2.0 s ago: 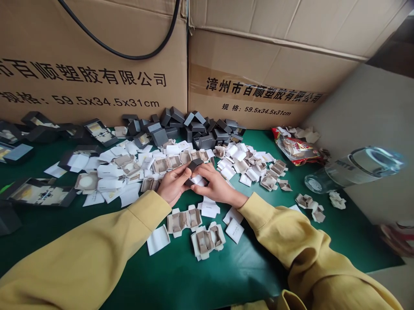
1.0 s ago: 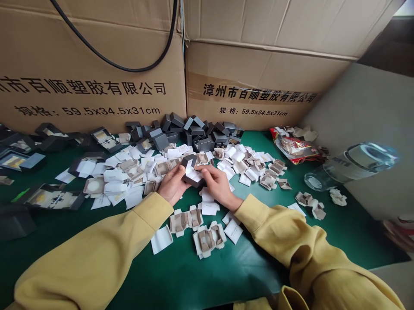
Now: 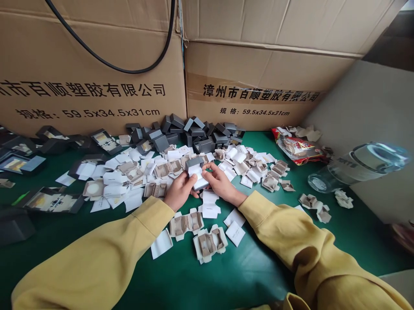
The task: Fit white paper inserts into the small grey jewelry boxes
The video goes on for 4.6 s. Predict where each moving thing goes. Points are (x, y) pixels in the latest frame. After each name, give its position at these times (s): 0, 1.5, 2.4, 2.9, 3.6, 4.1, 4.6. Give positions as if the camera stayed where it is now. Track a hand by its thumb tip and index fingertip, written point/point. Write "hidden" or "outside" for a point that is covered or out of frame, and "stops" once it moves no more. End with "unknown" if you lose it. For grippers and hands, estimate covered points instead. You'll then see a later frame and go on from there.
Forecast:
small grey jewelry box: (197, 174) (201, 175) (202, 182) (200, 183) (200, 184) (201, 184) (205, 181)
white paper insert: (199, 178) (201, 181) (202, 186) (199, 191) (199, 193) (200, 193) (204, 187)
left hand: (198, 175)/(199, 171) (203, 180)/(202, 179) (198, 175)/(199, 181) (200, 178)/(199, 180) (201, 180)/(200, 180) (201, 180)/(199, 179) (198, 177)/(201, 171)

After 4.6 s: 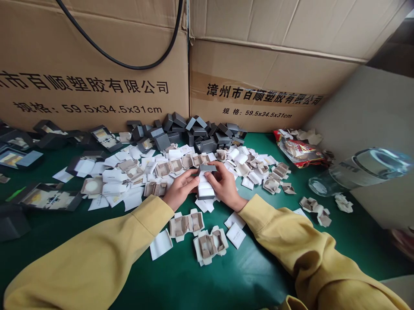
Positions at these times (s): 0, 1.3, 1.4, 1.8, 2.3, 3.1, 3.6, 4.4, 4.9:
small grey jewelry box: (206, 182) (206, 183) (206, 183) (203, 180) (209, 178) (211, 180) (181, 143) (161, 141) (165, 132)
left hand: (200, 177)/(203, 171) (201, 177)/(203, 173) (201, 177)/(203, 172) (197, 173)/(202, 167) (201, 187)/(208, 176) (199, 187)/(211, 180) (179, 149)/(180, 137) (149, 142)/(168, 136) (160, 138)/(162, 125)
right hand: (207, 173)/(209, 165) (207, 173)/(209, 171) (208, 172)/(210, 170) (208, 172)/(211, 166) (204, 183)/(208, 183) (204, 182)/(205, 173) (217, 165)/(219, 155) (205, 178)/(213, 190) (205, 180)/(213, 190)

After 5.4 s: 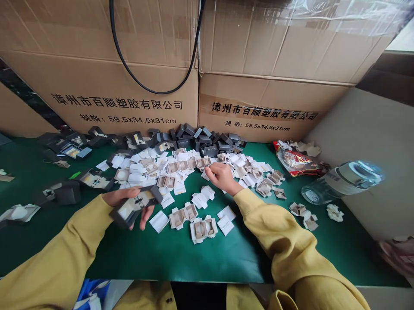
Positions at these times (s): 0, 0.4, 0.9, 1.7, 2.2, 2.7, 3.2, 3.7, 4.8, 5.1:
small grey jewelry box: (136, 205) (170, 211) (180, 168) (201, 164) (206, 169) (208, 173) stops
white paper insert: hidden hidden hidden (222, 175) (234, 157) (207, 175) (210, 174) (207, 173) stops
folded paper tray insert: (183, 215) (197, 206) hidden hidden hidden hidden hidden hidden hidden hidden
left hand: (145, 187)/(156, 198) (173, 202)/(185, 208) (175, 166)/(191, 171) (197, 162)/(203, 162) (200, 166)/(207, 162) (203, 170)/(207, 164) stops
right hand: (206, 168)/(212, 178) (215, 242)/(208, 243) (231, 185)/(231, 182) (223, 186)/(224, 187) (238, 158)/(238, 160) (209, 179)/(210, 182) (211, 180)/(208, 181) (209, 178)/(209, 170) (208, 175)/(208, 168) (206, 175)/(208, 169)

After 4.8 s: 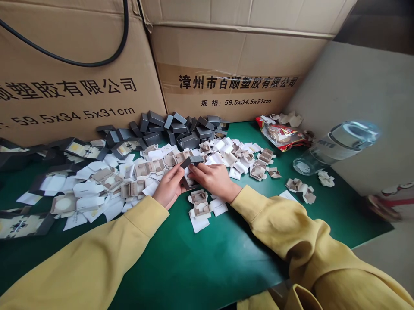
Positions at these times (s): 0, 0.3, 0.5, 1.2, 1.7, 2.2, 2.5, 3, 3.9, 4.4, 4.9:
small grey jewelry box: (191, 171) (190, 173) (190, 173) (191, 173) (190, 173) (190, 173) (190, 173) (191, 172) (169, 161) (184, 174) (189, 172)
white paper insert: (189, 175) (188, 176) (188, 176) (190, 178) (190, 178) (190, 178) (190, 177) (190, 176) (170, 162) (183, 177) (191, 178)
white paper lid liner: hidden hidden hidden hidden hidden hidden hidden hidden (192, 171) (202, 164) (198, 165)
left hand: (184, 168)/(189, 160) (183, 170)/(187, 160) (183, 172)/(188, 161) (184, 174)/(189, 161) (184, 174)/(189, 160) (184, 175)/(189, 161) (184, 175)/(189, 161) (184, 173)/(188, 160) (164, 165)/(179, 159) (175, 169)/(189, 167) (181, 171)/(186, 162)
right hand: (191, 175)/(190, 166) (189, 176)/(190, 168) (191, 176)/(192, 169) (195, 174)/(192, 169) (193, 175)/(192, 168) (192, 177)/(192, 168) (192, 177)/(191, 168) (191, 178)/(191, 167) (196, 173)/(192, 168) (198, 169)/(193, 164) (204, 166)/(200, 163)

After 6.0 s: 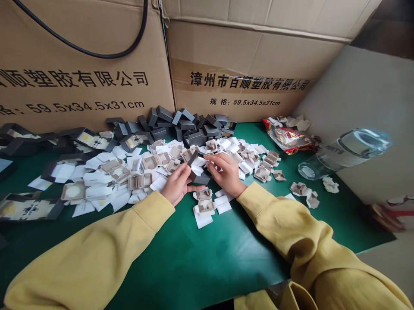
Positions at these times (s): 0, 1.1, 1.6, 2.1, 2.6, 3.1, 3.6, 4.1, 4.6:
small grey jewelry box: (197, 168) (198, 168) (200, 170) (200, 174) (172, 163) (170, 162) stops
white paper insert: hidden hidden hidden (200, 178) (172, 167) (170, 167) (171, 165) stops
white paper lid liner: (199, 164) (200, 162) (201, 165) (200, 168) (175, 154) (173, 153) stops
white paper insert with flaps: hidden hidden hidden hidden (194, 166) (194, 169) (202, 153) (197, 158) (196, 161)
left hand: (192, 167)/(196, 163) (191, 167)/(195, 164) (194, 169)/(199, 163) (193, 169)/(200, 162) (167, 161)/(179, 161) (165, 160)/(178, 158) (164, 158)/(176, 156) (165, 157)/(174, 154) (163, 156)/(173, 154)
right hand: (210, 163)/(203, 160) (209, 163)/(205, 163) (210, 163)/(208, 163) (207, 164)/(208, 159) (196, 174)/(188, 169) (198, 169)/(196, 171) (216, 152)/(216, 156) (210, 157)/(212, 156) (210, 156)/(205, 151)

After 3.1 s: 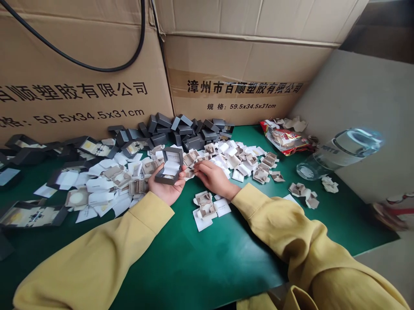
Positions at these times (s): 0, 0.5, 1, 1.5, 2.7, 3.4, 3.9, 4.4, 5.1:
small grey jewelry box: (170, 166) (171, 164) (172, 163) (171, 163) (177, 162) (182, 166) (180, 164) stops
white paper insert: (169, 171) (170, 169) (172, 168) (171, 167) (177, 166) (181, 170) (180, 168) stops
white paper lid liner: (173, 158) (173, 156) (174, 156) (173, 155) (178, 155) (184, 158) (182, 156) stops
white paper insert with flaps: (193, 172) (200, 157) (196, 162) (195, 164) (193, 166) (197, 170) (197, 166) stops
left hand: (165, 165)/(178, 163) (164, 162)/(176, 161) (165, 162)/(173, 159) (163, 161)/(172, 158) (169, 161)/(178, 157) (173, 161)/(184, 156) stops
right hand: (197, 173)/(195, 175) (214, 155)/(214, 159) (208, 161)/(211, 160) (208, 160)/(204, 155) (198, 174)/(196, 161) (197, 178)/(196, 162) (197, 175)/(197, 161) stops

